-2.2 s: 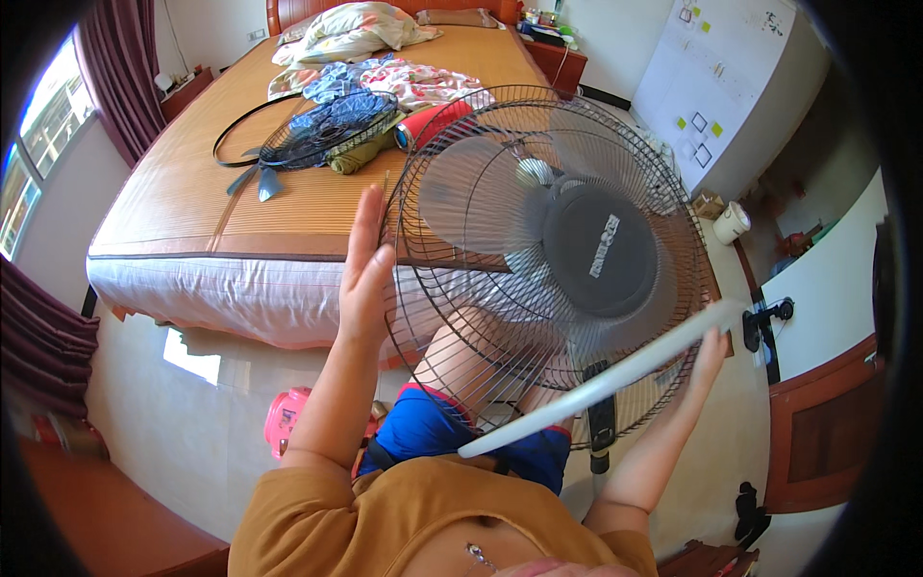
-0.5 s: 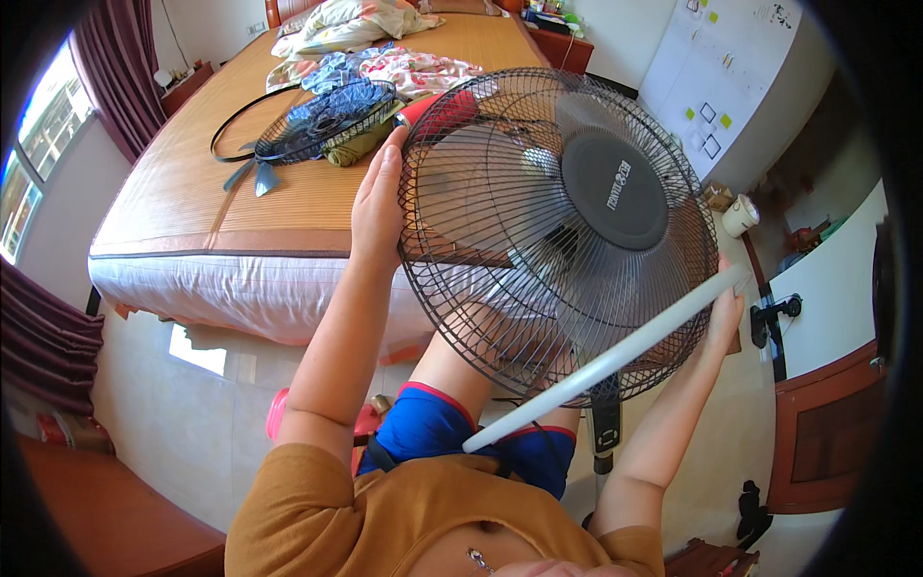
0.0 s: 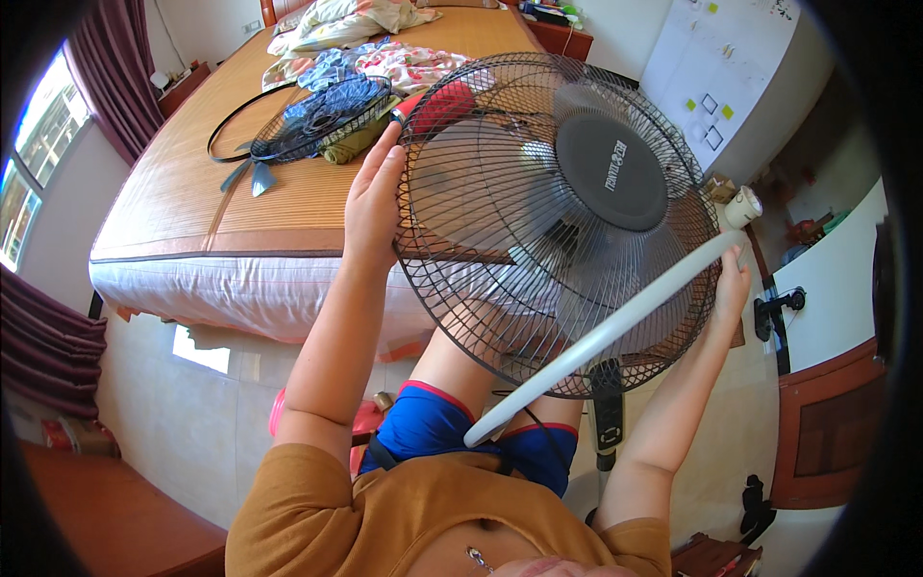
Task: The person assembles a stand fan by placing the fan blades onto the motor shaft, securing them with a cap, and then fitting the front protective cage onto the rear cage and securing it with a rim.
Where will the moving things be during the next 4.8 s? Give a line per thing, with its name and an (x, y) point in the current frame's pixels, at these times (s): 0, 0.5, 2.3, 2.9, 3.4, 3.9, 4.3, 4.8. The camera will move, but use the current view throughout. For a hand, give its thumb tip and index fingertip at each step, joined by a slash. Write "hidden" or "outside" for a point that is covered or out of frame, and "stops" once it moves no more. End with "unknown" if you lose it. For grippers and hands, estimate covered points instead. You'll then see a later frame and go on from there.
pale grey plastic cage rim: (609, 332) (612, 340) (639, 184) hidden (520, 41) (529, 56) stops
left hand: (395, 148)/(404, 125) (393, 148)/(407, 126) (371, 332)/(332, 287) (185, 154)/(209, 125) (355, 146)/(360, 121) unknown

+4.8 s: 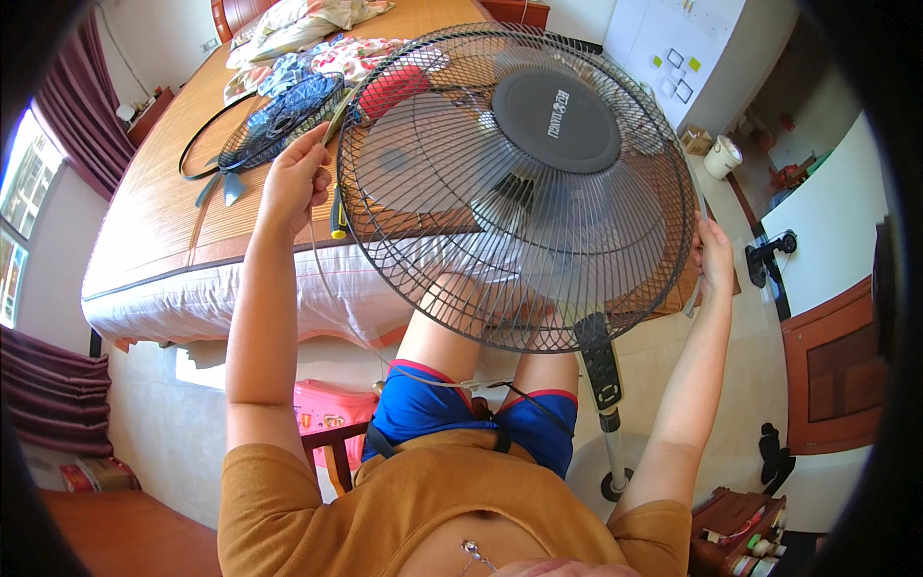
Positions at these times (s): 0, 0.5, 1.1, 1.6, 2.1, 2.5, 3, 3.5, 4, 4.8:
black wire front fan cage: (519, 185) (525, 196) (529, 215) (529, 227) (523, 178) (521, 182) (517, 185) (523, 189) stops
pale grey plastic cage rim: (469, 27) (493, 32) (431, 12) (416, 54) outside outside (432, 16) (409, 45) (401, 63) (402, 61)
left hand: (323, 146)/(328, 127) (334, 172)/(345, 157) (322, 181)/(333, 167) (321, 163)/(330, 151) (330, 111)/(333, 95) (337, 118)/(344, 106) (337, 121)/(350, 113) (332, 123)/(345, 121) (325, 127)/(343, 126) (322, 140)/(335, 134)
right hand: (702, 221)/(693, 213) (697, 233)/(686, 225) (694, 234)/(686, 223) (707, 228)/(689, 219) (691, 160)/(679, 169) (688, 165)/(684, 165) (693, 205)/(687, 196) (679, 258)/(678, 243) (671, 275)/(671, 258) (671, 282)/(674, 261)

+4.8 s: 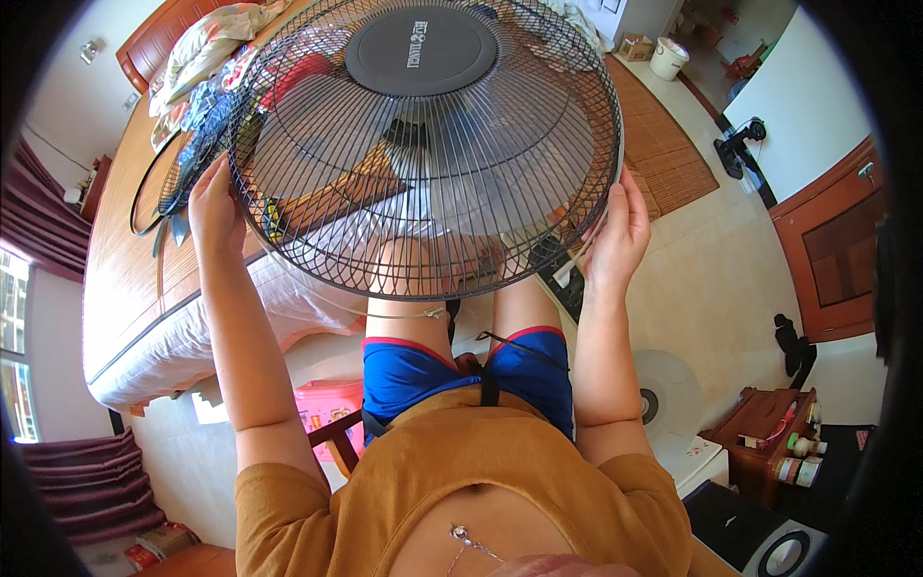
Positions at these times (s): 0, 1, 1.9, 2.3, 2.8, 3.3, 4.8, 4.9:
pale grey plastic cage rim: (260, 61) (308, 13) (271, 54) (266, 56) (268, 60) (268, 52) (291, 29) (292, 29)
right hand: (619, 186)/(618, 163) (654, 185)/(647, 171) (615, 197)/(613, 177) (614, 194)/(609, 172) (617, 197)/(613, 176) (622, 187)/(618, 168) (647, 183)/(644, 163) (647, 184)/(642, 164)

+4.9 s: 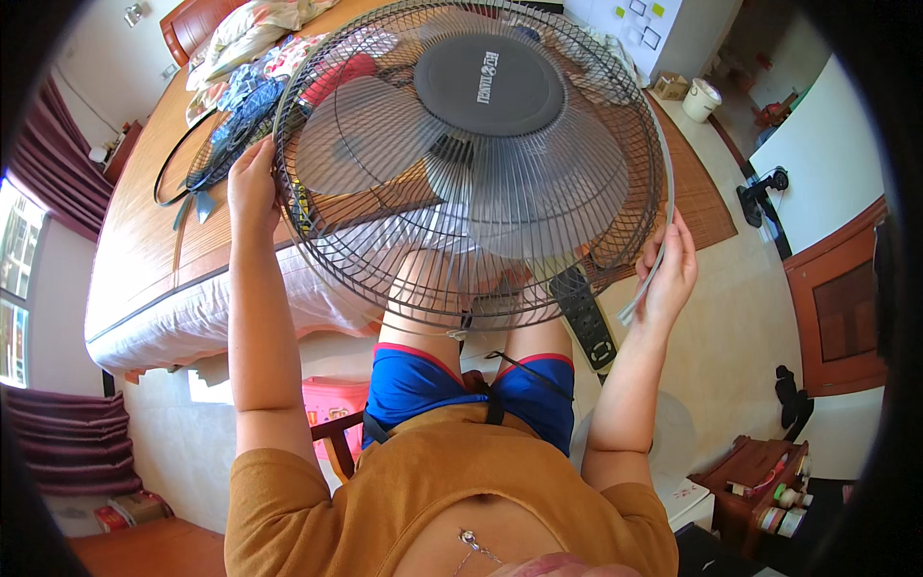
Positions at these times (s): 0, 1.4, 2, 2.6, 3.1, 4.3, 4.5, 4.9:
black wire front fan cage: (470, 162) (471, 150) (474, 152) (469, 163) (467, 175) (445, 154) (446, 150) (448, 147)
pale grey plastic cage rim: (353, 26) (351, 15) (659, 147) (614, 276) (602, 292) (304, 47) stops
left hand: (268, 140)/(282, 135) (271, 119)/(286, 118) (268, 128)/(282, 125) (265, 143)/(281, 137) (266, 141)/(282, 133) (273, 156)/(292, 144) (280, 158)/(292, 149) (284, 146)/(294, 143)
right hand: (673, 227)/(670, 207) (672, 161)/(668, 149) (667, 197)/(660, 180) (650, 227)/(645, 206) (651, 239)/(643, 212) (652, 223)/(647, 195) stops

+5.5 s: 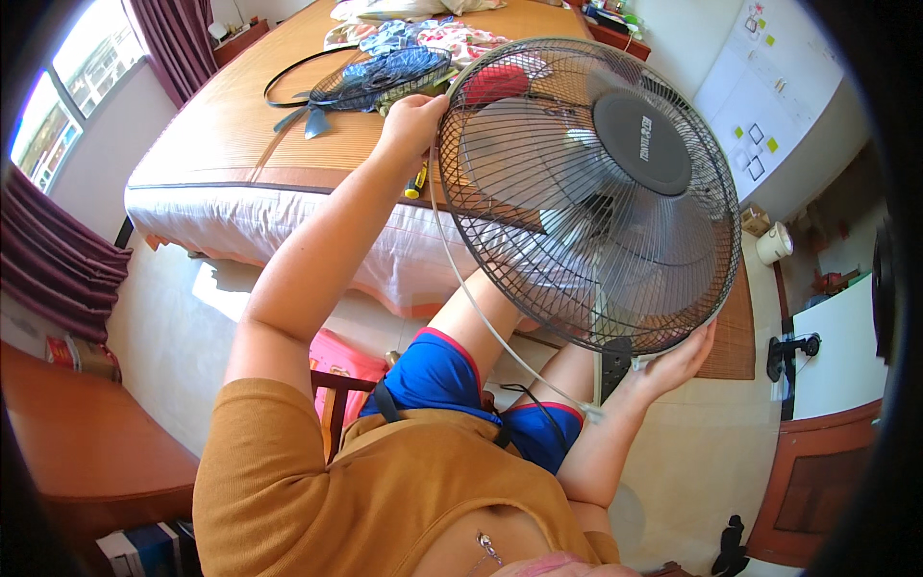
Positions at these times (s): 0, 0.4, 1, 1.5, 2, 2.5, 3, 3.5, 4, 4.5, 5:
black wire front fan cage: (591, 193) (595, 196) (590, 195) (591, 199) (589, 204) (603, 210) (602, 212) (606, 215) (612, 218) stops
pale grey plastic cage rim: (526, 40) (531, 44) (533, 42) (525, 44) (444, 114) (452, 137) (445, 181) (449, 227) (504, 312) (725, 309) (715, 316)
left hand: (446, 99)/(451, 107) (446, 93)/(452, 101) (440, 98)/(448, 105) (433, 136)/(453, 130) (445, 225)/(462, 212) (499, 280)/(532, 277) (516, 291)/(546, 285) (524, 298)/(560, 311) (543, 318)/(556, 298) stops
right hand: (708, 328)/(715, 311) (708, 329)/(709, 313) (705, 328)/(709, 312) (708, 325)/(709, 308) (700, 321)/(705, 307) (699, 325)/(706, 310) (687, 325)/(703, 314) (655, 350)/(675, 338) (649, 352)/(667, 345) (669, 359)/(678, 353) (674, 347)/(682, 339)

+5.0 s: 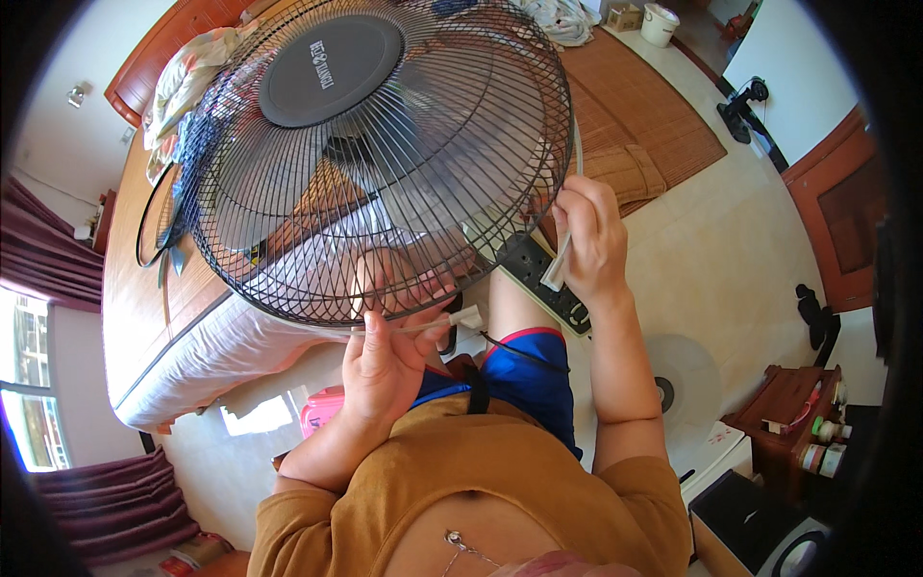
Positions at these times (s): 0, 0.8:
black wire front fan cage: (375, 151) (331, 164)
pale grey plastic cage rim: (578, 144) (271, 266)
left hand: (370, 312)/(389, 266) (388, 338)/(388, 288)
right hand: (563, 210)/(562, 198) (637, 196)/(612, 169)

